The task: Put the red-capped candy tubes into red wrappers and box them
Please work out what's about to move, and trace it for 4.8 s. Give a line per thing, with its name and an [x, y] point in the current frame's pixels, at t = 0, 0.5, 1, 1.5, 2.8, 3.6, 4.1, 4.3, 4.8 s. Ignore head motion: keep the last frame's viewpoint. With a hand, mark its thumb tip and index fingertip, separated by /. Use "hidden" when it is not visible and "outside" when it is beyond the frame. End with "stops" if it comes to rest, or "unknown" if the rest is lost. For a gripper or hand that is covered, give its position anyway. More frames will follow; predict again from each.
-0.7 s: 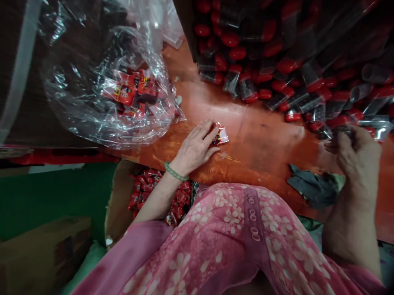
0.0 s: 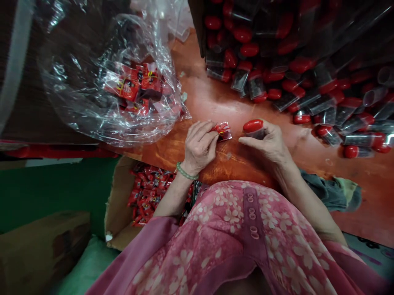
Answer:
red-capped candy tube: [254, 129] [243, 137] [245, 145] [255, 133] [249, 153] [249, 159] [243, 152] [244, 152] [236, 136]
red printed wrapper sleeve: [222, 131] [224, 153] [232, 161] [234, 154] [229, 158] [228, 161] [225, 155] [231, 160] [222, 135]
left hand: [217, 137]/[220, 136] [226, 150]/[228, 148] [237, 159]/[229, 164] [235, 157]/[228, 155] [236, 159]/[234, 159] [239, 165]/[236, 166] [237, 158]/[236, 160] [241, 164]/[234, 166] [225, 146]/[230, 137]
right hand: [237, 141]/[246, 133] [226, 149]/[237, 139] [231, 158]/[238, 148] [247, 147]/[246, 142] [246, 163]/[231, 155] [242, 168]/[239, 165] [235, 160]/[236, 152] [233, 152]/[240, 152] [245, 125]/[240, 134]

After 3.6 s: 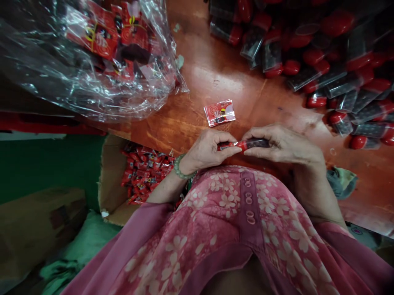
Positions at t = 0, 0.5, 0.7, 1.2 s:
red-capped candy tube: [253, 144] [248, 136] [248, 136] [242, 116]
red printed wrapper sleeve: [230, 146] [227, 138] [234, 145] [225, 114]
left hand: [242, 151]/[237, 151] [240, 143]/[238, 145] [245, 149]/[235, 152] [230, 128]/[235, 118]
right hand: [245, 154]/[241, 151] [239, 145]/[239, 136] [238, 135]/[244, 137] [256, 104]/[246, 115]

